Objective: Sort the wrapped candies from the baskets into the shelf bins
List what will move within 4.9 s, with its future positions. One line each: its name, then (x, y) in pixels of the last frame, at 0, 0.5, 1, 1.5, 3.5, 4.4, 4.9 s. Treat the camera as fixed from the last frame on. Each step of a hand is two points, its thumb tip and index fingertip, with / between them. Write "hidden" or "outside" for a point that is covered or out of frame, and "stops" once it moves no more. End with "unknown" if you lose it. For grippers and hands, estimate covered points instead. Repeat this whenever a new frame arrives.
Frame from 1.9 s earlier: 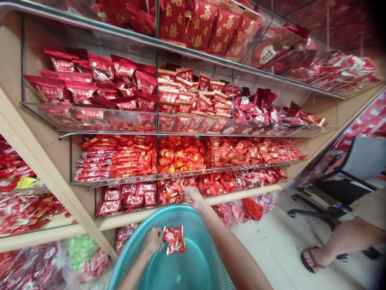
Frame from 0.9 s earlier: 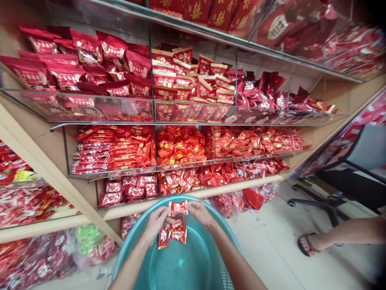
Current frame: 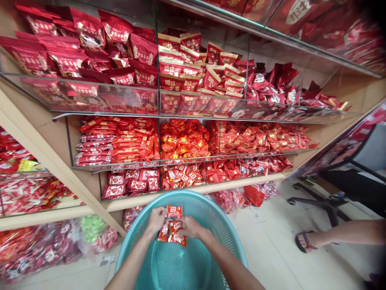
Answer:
red and white wrapped candy: hidden hidden hidden hidden hidden (190, 182) (182, 199)
left hand: (170, 206)/(168, 216) (165, 204)/(165, 213) (166, 204)/(166, 213) (168, 206)/(168, 216) (176, 213)/(178, 216) (176, 200)/(179, 201) (176, 200)/(176, 202)

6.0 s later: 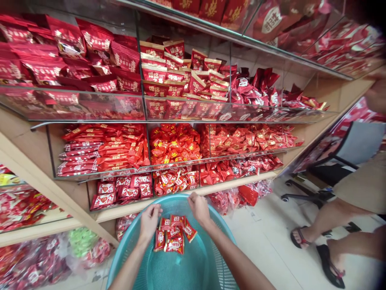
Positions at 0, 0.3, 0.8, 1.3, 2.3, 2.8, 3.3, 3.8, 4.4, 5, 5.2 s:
red and white wrapped candy: hidden hidden (193, 183) (177, 215) (172, 218) (172, 218) hidden hidden hidden hidden hidden
red and white wrapped candy: hidden hidden hidden hidden hidden (194, 183) (175, 209) (185, 222) (184, 226) hidden hidden
left hand: (160, 205)/(161, 207) (161, 205)/(162, 207) (166, 206)/(168, 209) (176, 207)/(177, 210) (163, 212)/(158, 224) (168, 209)/(168, 219) (169, 208)/(169, 209) (166, 209)/(167, 211) stops
right hand: (190, 199)/(190, 201) (195, 185)/(192, 183) (197, 178)/(195, 180) (177, 204)/(180, 208) (187, 189)/(188, 193) (199, 181)/(197, 183) (183, 206)/(185, 210) (186, 216)/(190, 219) (188, 224)/(190, 225) (178, 186)/(177, 190) (181, 182)/(181, 185)

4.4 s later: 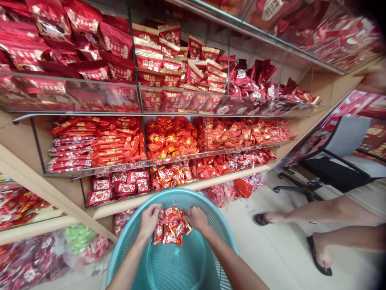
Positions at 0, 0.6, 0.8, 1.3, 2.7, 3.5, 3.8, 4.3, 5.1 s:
red and white wrapped candy: hidden hidden (177, 179) (173, 202) (174, 209) (171, 212) (171, 212) (171, 212) hidden
red and white wrapped candy: hidden hidden hidden hidden hidden hidden hidden (187, 178) (171, 203)
left hand: (162, 205)/(163, 207) (160, 204)/(160, 206) (162, 205)/(162, 206) (172, 208)/(173, 204) (170, 210)/(169, 213) (174, 221)/(167, 233) (173, 216)/(166, 230) (170, 212)/(165, 226) (169, 205)/(169, 210)
right hand: (186, 218)/(188, 218) (175, 181)/(175, 184) (178, 177)/(178, 180) (175, 197)/(177, 201) (180, 206)/(181, 209) unknown

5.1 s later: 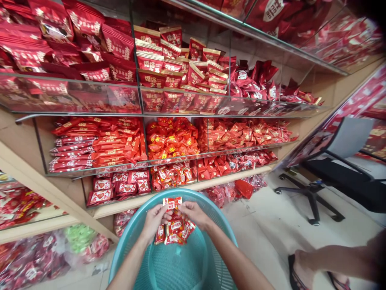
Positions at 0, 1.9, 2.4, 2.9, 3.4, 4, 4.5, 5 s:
red and white wrapped candy: (172, 204) (167, 212) (167, 212) hidden hidden hidden hidden hidden
red and white wrapped candy: hidden hidden hidden (184, 172) (176, 202) (178, 209) (176, 207) (175, 208)
left hand: (169, 205)/(170, 210) (188, 249)/(185, 253) (184, 240)/(181, 245) (178, 212)/(178, 218) (174, 207)/(174, 210) (173, 208)/(174, 218) (160, 200)/(163, 203) (190, 239)/(188, 248)

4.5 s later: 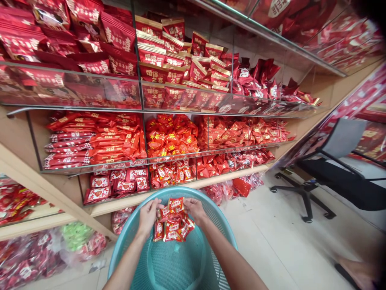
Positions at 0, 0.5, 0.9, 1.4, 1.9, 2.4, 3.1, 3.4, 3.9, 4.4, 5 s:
red and white wrapped candy: hidden hidden hidden (176, 177) (180, 209) (180, 210) (175, 206) (175, 206) (175, 206) (175, 206) hidden
red and white wrapped candy: hidden hidden hidden hidden hidden hidden hidden hidden hidden (179, 170) (181, 195)
left hand: (159, 198)/(162, 201) (189, 236)/(186, 246) (185, 230)/(184, 239) (177, 210)/(177, 215) (175, 203)/(176, 205) (173, 202)/(175, 203) (187, 228)/(186, 240) (200, 254)/(202, 244) (198, 255)/(201, 243) unknown
right hand: (183, 200)/(185, 203) (180, 182)/(179, 181) (165, 176)/(168, 179) (182, 176)/(184, 178) (187, 205)/(187, 208) (190, 206)/(190, 209) (194, 217)/(194, 218) (198, 213)/(195, 212) (170, 172)/(175, 175) (174, 167)/(179, 173) (191, 195)/(192, 200)

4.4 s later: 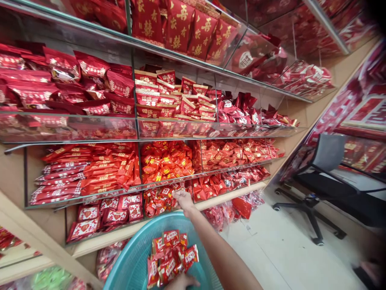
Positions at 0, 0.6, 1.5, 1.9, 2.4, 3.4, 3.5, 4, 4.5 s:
red and white wrapped candy: (176, 193) (178, 224) (196, 235) (196, 253) (191, 258) (191, 258) (191, 258) hidden hidden
red and white wrapped candy: hidden hidden hidden hidden hidden hidden hidden (175, 219) (161, 249)
red and white wrapped candy: hidden hidden hidden hidden hidden hidden (177, 199) (186, 226) (194, 231)
right hand: (170, 192)/(175, 197) (188, 224)/(189, 229) (202, 227)/(205, 236) (204, 245)/(206, 257) (196, 224)/(194, 226) (171, 198)/(169, 202) (178, 195)/(176, 200) (190, 221)/(186, 224) (200, 227)/(200, 230)

